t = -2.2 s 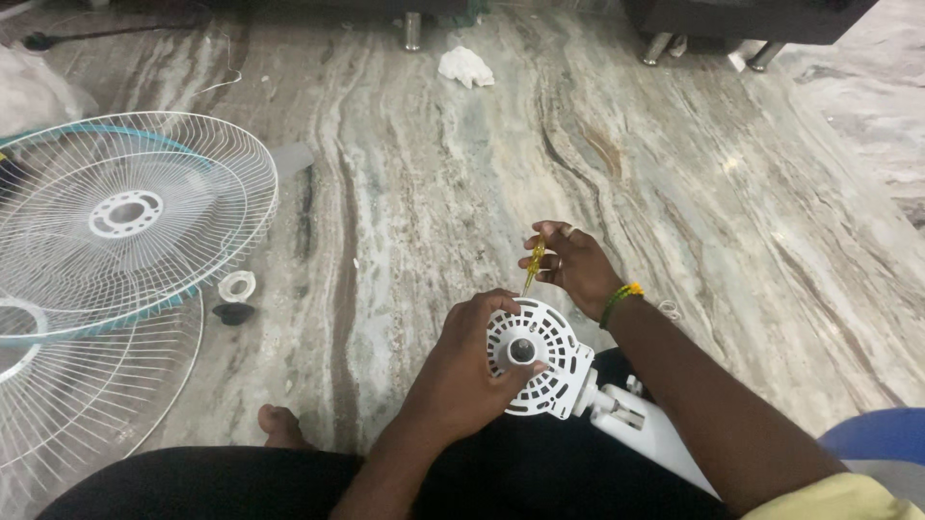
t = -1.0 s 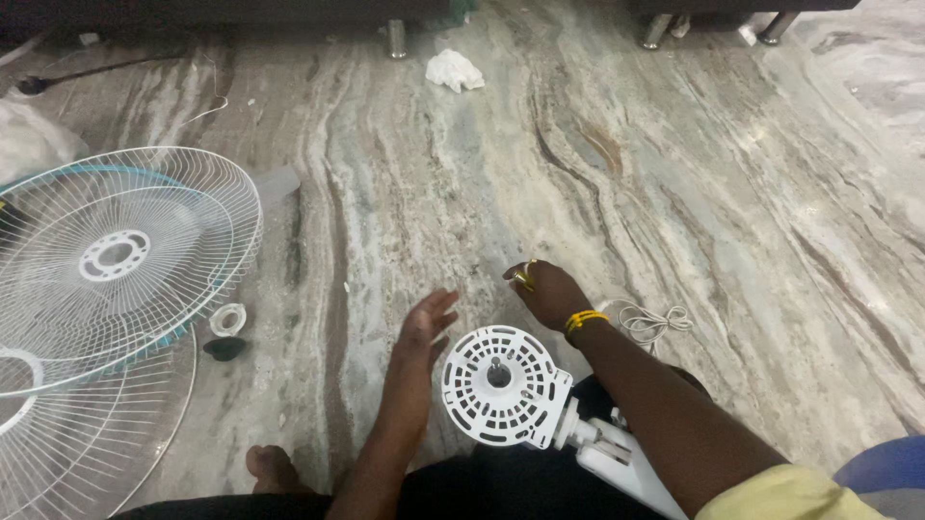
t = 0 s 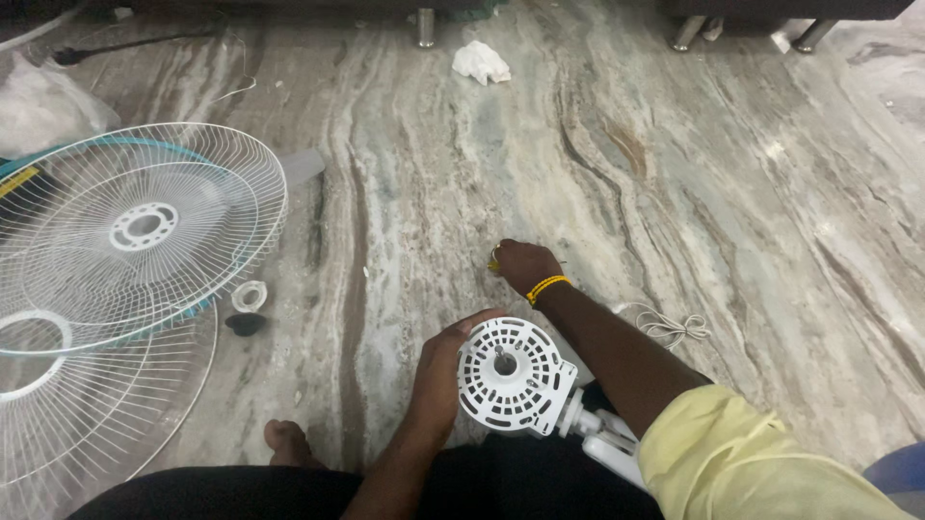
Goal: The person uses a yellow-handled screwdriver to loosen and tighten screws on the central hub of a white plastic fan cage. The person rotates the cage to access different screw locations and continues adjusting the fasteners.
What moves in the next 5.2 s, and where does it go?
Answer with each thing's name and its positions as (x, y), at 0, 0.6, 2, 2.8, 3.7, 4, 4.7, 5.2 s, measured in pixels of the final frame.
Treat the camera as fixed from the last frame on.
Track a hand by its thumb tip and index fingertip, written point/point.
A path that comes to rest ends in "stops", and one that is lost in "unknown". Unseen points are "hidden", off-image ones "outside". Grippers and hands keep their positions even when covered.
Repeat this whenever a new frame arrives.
white fan body with slotted motor cover: (510, 374) (521, 385) (542, 375) (540, 372) (531, 381) (528, 384) (563, 374) (563, 366)
yellow-handled screwdriver: (494, 260) (533, 222) (622, 414) (642, 402) (603, 422) (602, 422) (620, 438) (603, 434)
left hand: (463, 326)/(499, 318) (479, 337)/(503, 322) (512, 362)/(504, 342) (520, 378)/(525, 351) (521, 381)/(532, 356) (510, 391)/(543, 372) (548, 387)/(573, 368) (556, 374)/(573, 344)
right hand: (498, 266)/(501, 260) (502, 238)/(497, 237) (563, 413)/(556, 398) (574, 390)/(582, 380) (554, 414)/(546, 405) (552, 419)/(549, 414) (579, 417)/(577, 406) (568, 408)/(566, 394)

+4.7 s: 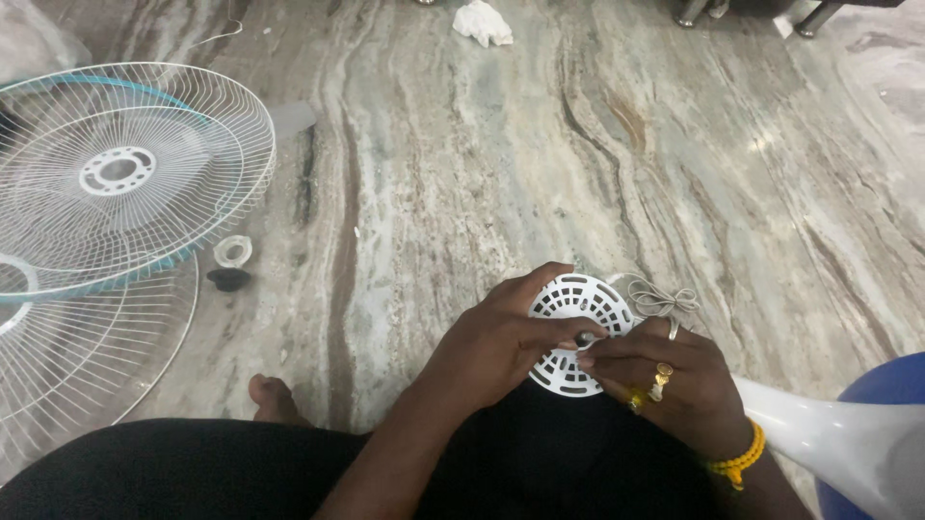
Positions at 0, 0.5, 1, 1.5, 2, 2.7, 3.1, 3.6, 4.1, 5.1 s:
white fan body with slotted motor cover: (580, 335) (582, 326) (575, 324) (570, 324) (574, 317) (578, 319) (577, 321) (574, 325) (577, 325) (582, 328)
yellow-handled screwdriver: (636, 399) (618, 394) (601, 391) (610, 383) (598, 390) (604, 400) (606, 407) (593, 404) (608, 415) (614, 415)
left hand: (563, 348)/(591, 329) (574, 334)/(593, 305) (563, 326)/(574, 316) (556, 332)/(577, 310) (557, 324)/(577, 301) (561, 319)/(579, 305) (560, 323)/(581, 307) (558, 325)/(579, 311) (557, 328)/(579, 314) (564, 334)/(581, 324)
right hand: (593, 378)/(594, 366) (583, 369)/(583, 355) (581, 371)/(573, 353) (586, 368)/(578, 346) (580, 369)/(572, 351) (587, 380)/(574, 359) (585, 379)/(576, 359) (585, 405)/(573, 373) (587, 398)/(576, 375) (587, 392)/(587, 373)

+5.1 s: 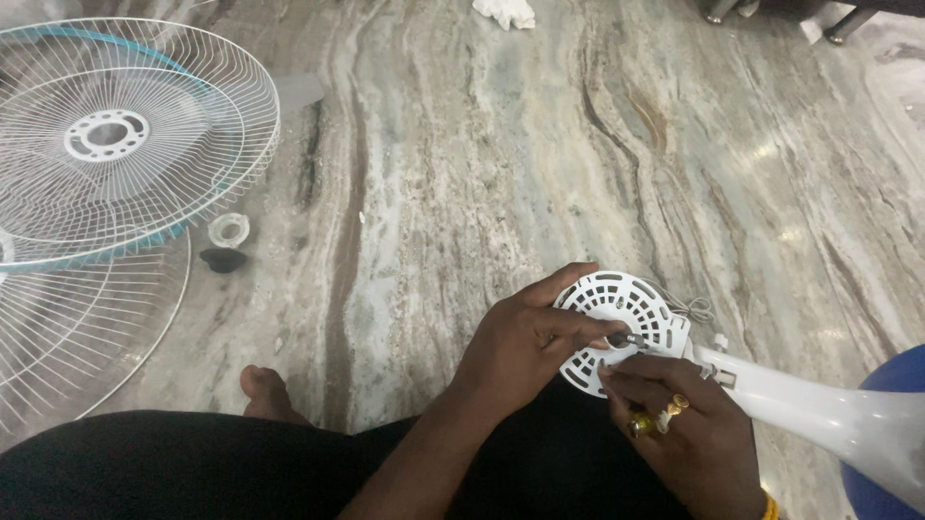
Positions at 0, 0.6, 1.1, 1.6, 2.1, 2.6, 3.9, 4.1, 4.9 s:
white fan body with slotted motor cover: (613, 332) (614, 333) (618, 336) (613, 336) (602, 333) (595, 332) (577, 338) (580, 336) (578, 330)
yellow-handled screwdriver: (640, 423) (640, 417) (647, 429) (635, 438) (626, 433) (618, 431) (615, 414) (622, 414) (708, 386)
left hand: (594, 337)/(612, 328) (595, 338)/(613, 329) (591, 341)/(613, 330) (616, 374)/(630, 338) (608, 355)/(621, 341) (592, 334)/(609, 331) (583, 340)/(600, 335) (583, 341)/(594, 337) (588, 336)/(589, 326)
right hand: (612, 398)/(614, 378) (610, 392)/(615, 375) (621, 409)/(614, 381) (614, 412)/(605, 381) (606, 408)/(599, 378) (596, 409)/(586, 376) (589, 399)/(586, 380) (593, 400)/(582, 373) (670, 381)/(675, 367)

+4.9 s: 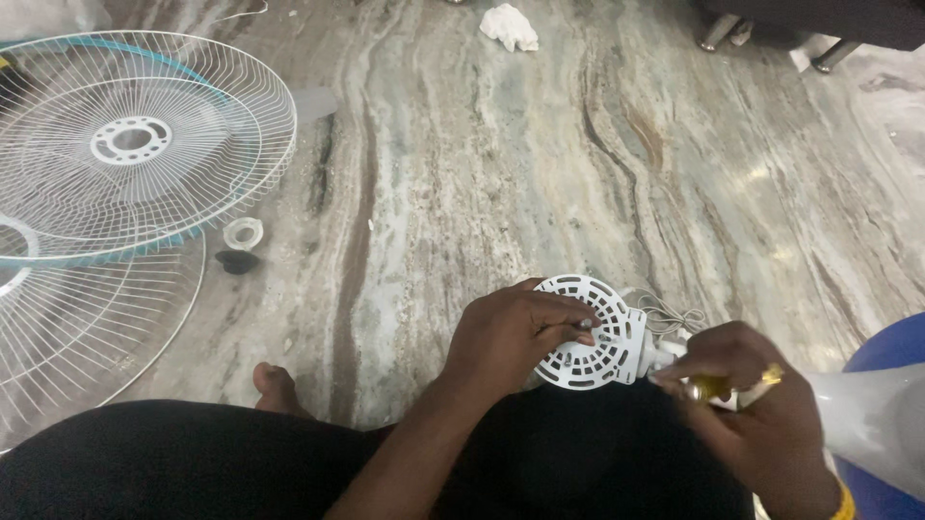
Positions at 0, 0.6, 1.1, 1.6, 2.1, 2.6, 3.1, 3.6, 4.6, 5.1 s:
yellow-handled screwdriver: (704, 387) (622, 396) (628, 383) (616, 364) (621, 363) (618, 364) (611, 382) (620, 409) (614, 416) (620, 424)
left hand: (589, 337)/(589, 328) (592, 341)/(596, 327) (593, 344)/(599, 330) (590, 341)/(594, 328) (592, 340)/(597, 323) (588, 336)/(592, 317) (585, 329)/(589, 310) (598, 343)/(603, 329) stops
right hand: (668, 382)/(672, 368) (579, 384)/(595, 364) (590, 379)/(613, 369) (584, 371)/(604, 370) (593, 369)/(612, 365) (588, 384)/(605, 364) (591, 390)/(588, 365) (597, 414)/(584, 375) (583, 405)/(588, 386) (589, 400)/(597, 390)

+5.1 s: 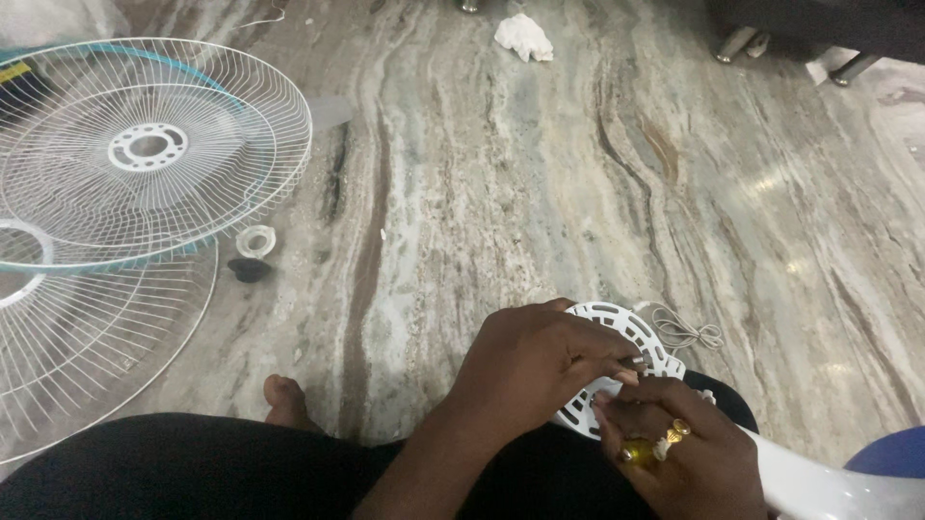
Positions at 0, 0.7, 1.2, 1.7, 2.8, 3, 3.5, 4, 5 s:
yellow-handled screwdriver: (636, 452) (649, 447) (632, 461) (681, 449) (635, 433) (636, 436) (633, 467) (623, 442) (641, 470)
right hand: (603, 425)/(612, 415) (611, 420)/(615, 393) (594, 430)/(602, 404) (632, 420)/(636, 401) (605, 430)/(599, 395) (609, 432)/(603, 400) (599, 436)/(595, 412) (610, 449)/(606, 415) (612, 442)/(604, 418)

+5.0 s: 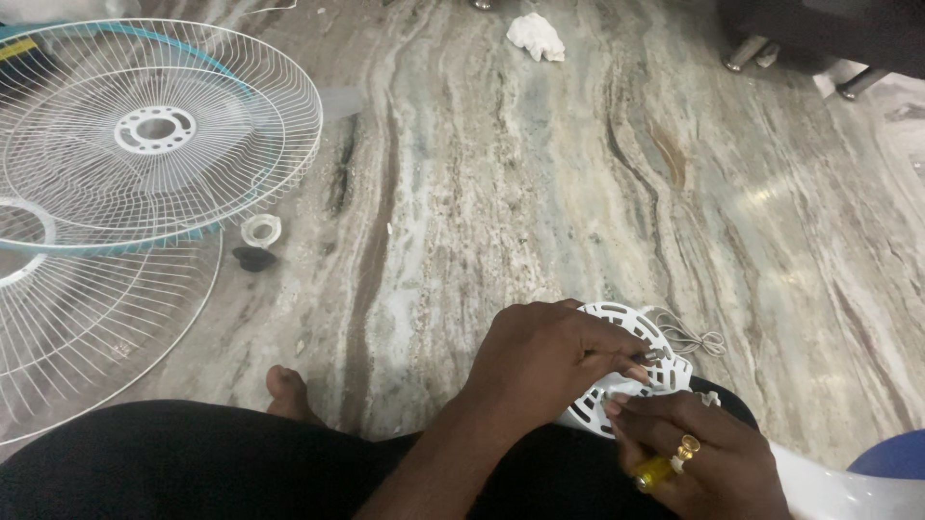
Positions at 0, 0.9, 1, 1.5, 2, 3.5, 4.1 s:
yellow-handled screwdriver: (652, 471) (641, 456) (639, 456) (653, 465) (674, 444) (673, 389) (663, 391)
left hand: (632, 362)/(638, 348) (629, 361)/(632, 347) (626, 360)/(631, 347) (630, 367)/(636, 362) (632, 363)/(636, 355) (608, 352)/(619, 337) (609, 354)/(618, 339)
right hand: (622, 442)/(616, 417) (609, 448)/(616, 421) (608, 440)/(619, 419) (619, 433)/(618, 414) (644, 442)/(638, 402) (675, 407)/(703, 360) (689, 411)/(698, 376)

